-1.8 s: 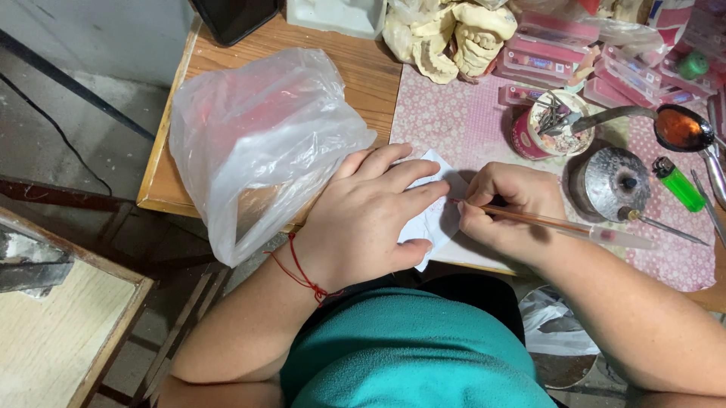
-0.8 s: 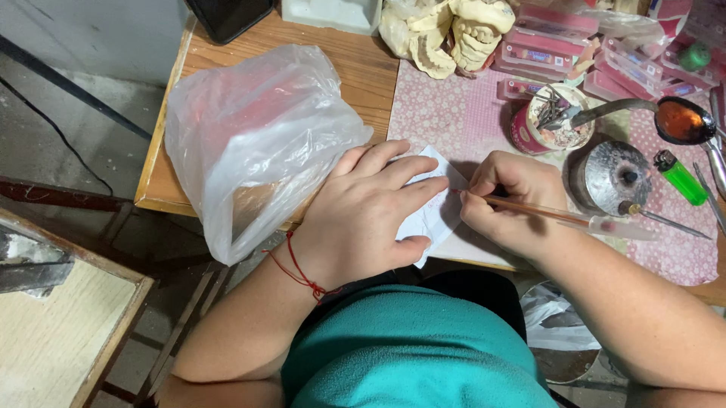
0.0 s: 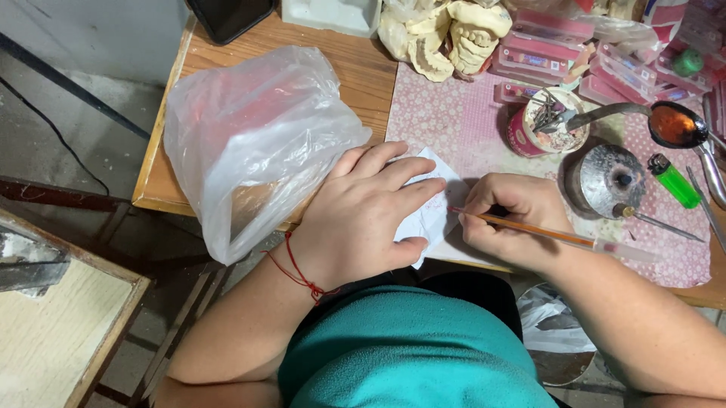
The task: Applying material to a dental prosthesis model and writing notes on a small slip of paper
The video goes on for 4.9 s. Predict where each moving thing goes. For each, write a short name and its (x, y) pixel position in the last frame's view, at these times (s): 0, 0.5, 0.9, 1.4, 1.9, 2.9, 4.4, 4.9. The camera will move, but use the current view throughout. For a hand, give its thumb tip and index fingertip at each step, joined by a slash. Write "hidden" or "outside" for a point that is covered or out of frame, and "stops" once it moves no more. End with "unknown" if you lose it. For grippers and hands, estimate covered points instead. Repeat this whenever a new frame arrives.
orange ballpoint pen with clear cap: (554, 233) (557, 230) (549, 232) (637, 325) outside outside (599, 220) (524, 219)
crumpled handwritten note: (430, 206) (431, 207) (430, 205) (434, 200) (444, 157) (466, 149) (415, 130) (415, 130)
small white paper slip: hidden hidden hidden hidden hidden hidden (471, 218) (453, 213)
left hand: (421, 240)/(442, 187) (421, 240)/(442, 187) (423, 240)/(444, 185) (423, 238)/(448, 181) (425, 181)/(472, 155) (474, 159)/(476, 178) (461, 261)/(470, 248) (456, 258)/(468, 242)
right hand: (467, 216)/(477, 224) (468, 214)/(479, 221) (470, 212)/(479, 216) (542, 269)/(551, 271) outside outside (490, 201)/(458, 186) (448, 205)/(462, 211)

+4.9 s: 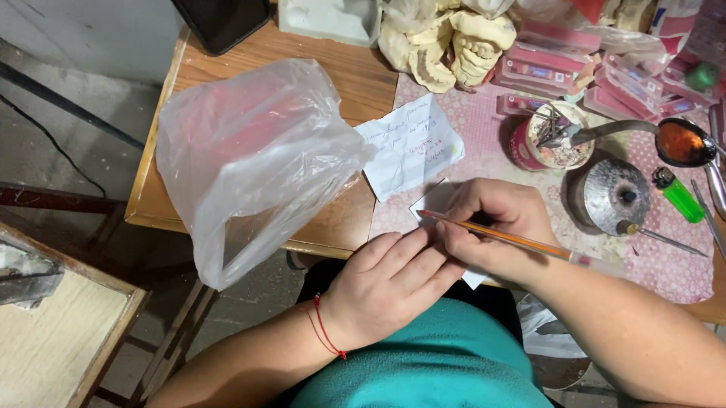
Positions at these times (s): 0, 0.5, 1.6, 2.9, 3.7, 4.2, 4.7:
orange ballpoint pen with clear cap: (520, 240) (518, 238) (521, 237) (530, 237) (531, 231) (539, 246) (529, 251)
right hand: (443, 223)/(456, 229) (439, 224)/(450, 227) (447, 215)/(460, 224) (454, 206)/(468, 215) (453, 214)/(454, 206) (453, 226)/(467, 234) (447, 226)/(456, 235)

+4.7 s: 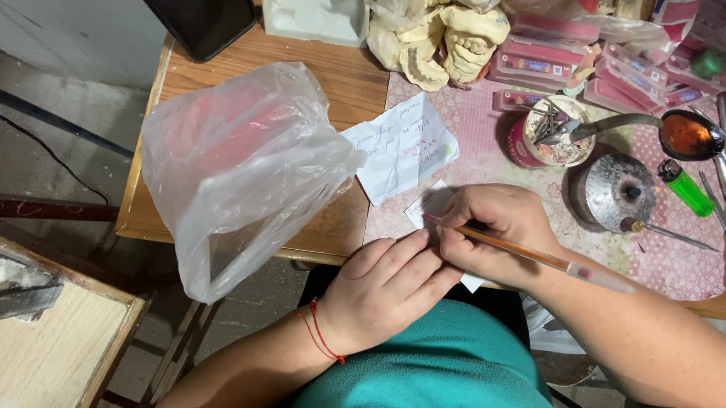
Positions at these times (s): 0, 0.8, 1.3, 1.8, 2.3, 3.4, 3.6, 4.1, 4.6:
orange ballpoint pen with clear cap: (526, 253) (532, 245) (540, 247) (549, 259) (468, 246) (459, 250) (458, 251) (456, 248) (504, 222)
small white paper slip: (441, 231) (442, 233) (444, 233) (458, 234) (440, 234) stops
left hand: (447, 282)/(459, 269) (449, 281)/(462, 267) (448, 281)/(461, 267) (449, 312)/(457, 257) (428, 231)/(402, 168) (430, 251)/(396, 172) (431, 254)/(395, 172) (428, 261)/(391, 170) (431, 271)/(389, 181)
right hand: (442, 229)/(451, 237) (455, 224)/(461, 230) (457, 222)/(464, 230) (477, 209)/(471, 197) (439, 223)/(438, 191) (430, 223)/(440, 198) (429, 223)/(440, 201) (429, 226)/(441, 201) (456, 195)/(468, 179)

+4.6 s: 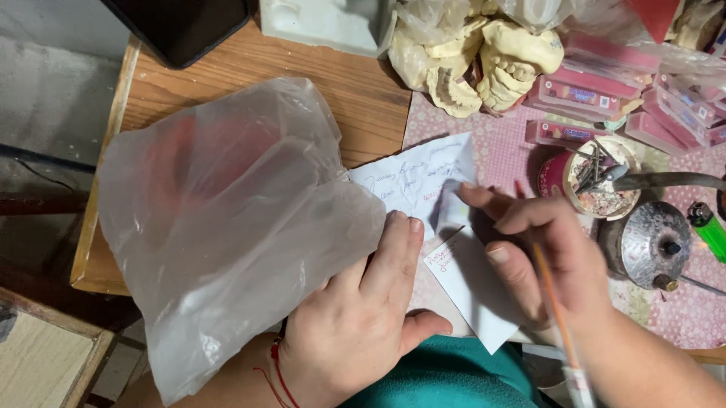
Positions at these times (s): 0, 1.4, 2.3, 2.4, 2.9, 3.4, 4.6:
orange ballpoint pen with clear cap: (551, 295) (540, 267) (689, 392) (694, 358) (604, 309) (575, 335) (587, 328)
crumpled handwritten note: (416, 185) (439, 197) (429, 187) stops
left hand: (451, 325)/(410, 222) (446, 317)/(412, 221) (460, 367)/(447, 293) (469, 371)/(462, 309) (449, 334)/(469, 316) (448, 330)/(457, 315) (454, 326)/(461, 313)
right hand: (492, 252)/(507, 233) (495, 231)/(528, 219) (615, 308)/(599, 252) (608, 308)/(580, 257) (496, 296)/(486, 280) (470, 307)/(483, 306) (485, 291)/(494, 293)

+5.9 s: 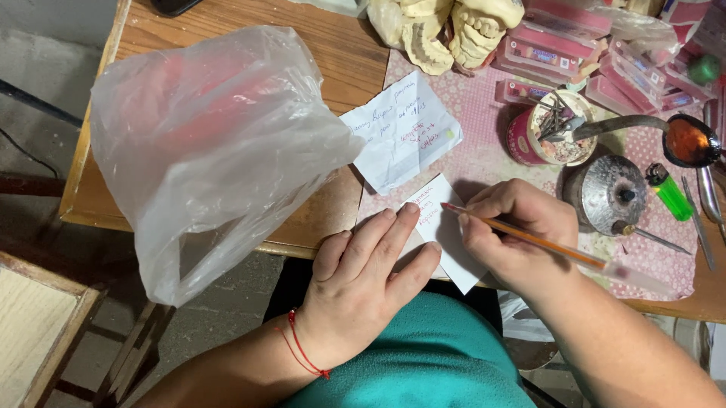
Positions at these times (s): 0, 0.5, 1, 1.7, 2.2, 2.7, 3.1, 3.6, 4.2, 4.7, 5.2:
orange ballpoint pen with clear cap: (554, 247) (559, 251) (553, 260) (560, 255) (560, 273) (548, 277) (554, 273) (557, 271) (563, 272) (570, 266) (566, 276)
right hand: (465, 219)/(480, 225) (469, 215)/(480, 222) (459, 231)/(472, 237) (466, 224)/(479, 233) (458, 247)/(474, 251) (449, 255)/(463, 261) (453, 251)/(465, 257) (457, 245)/(469, 254) (462, 241)/(476, 251) (466, 234)/(481, 246) (462, 246)/(477, 255)

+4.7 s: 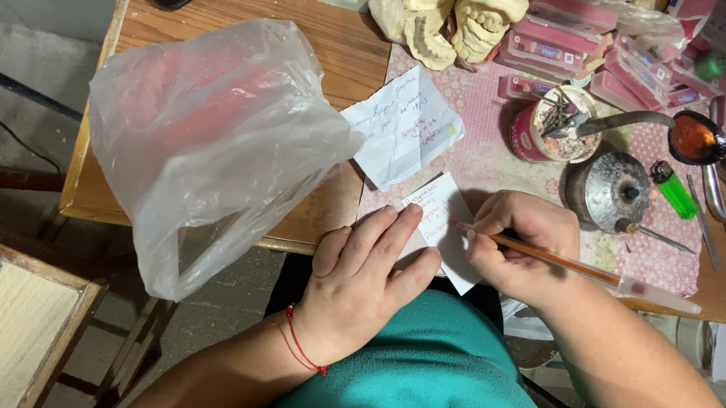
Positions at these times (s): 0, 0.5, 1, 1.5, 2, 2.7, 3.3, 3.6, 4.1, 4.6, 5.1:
orange ballpoint pen with clear cap: (573, 265) (568, 275) (575, 269) (577, 266) (579, 267) (587, 260) (595, 308) (646, 242) (700, 172) stops
small white paper slip: (446, 232) (445, 232) (446, 232) (445, 233) (445, 234) (447, 233) (451, 233) (478, 248) (480, 260) (487, 297) (473, 328)
left hand: (429, 255)/(430, 253) (426, 253)/(429, 255) (429, 253)/(430, 254) (429, 254)/(431, 254) (431, 254)/(430, 255) (430, 254)/(430, 254) (440, 307)/(435, 262) (469, 287)/(475, 231) (464, 289)/(478, 217) (483, 333)/(497, 270) (460, 324)/(443, 276)
right hand: (468, 232)/(483, 243) (464, 244)/(478, 253) (471, 238)/(483, 245) (471, 232)/(489, 244) (473, 233)/(490, 247) (481, 225)/(500, 237) (511, 255)/(520, 254) outside (605, 272)/(600, 272) (482, 320)/(470, 307) (482, 357)/(514, 297)

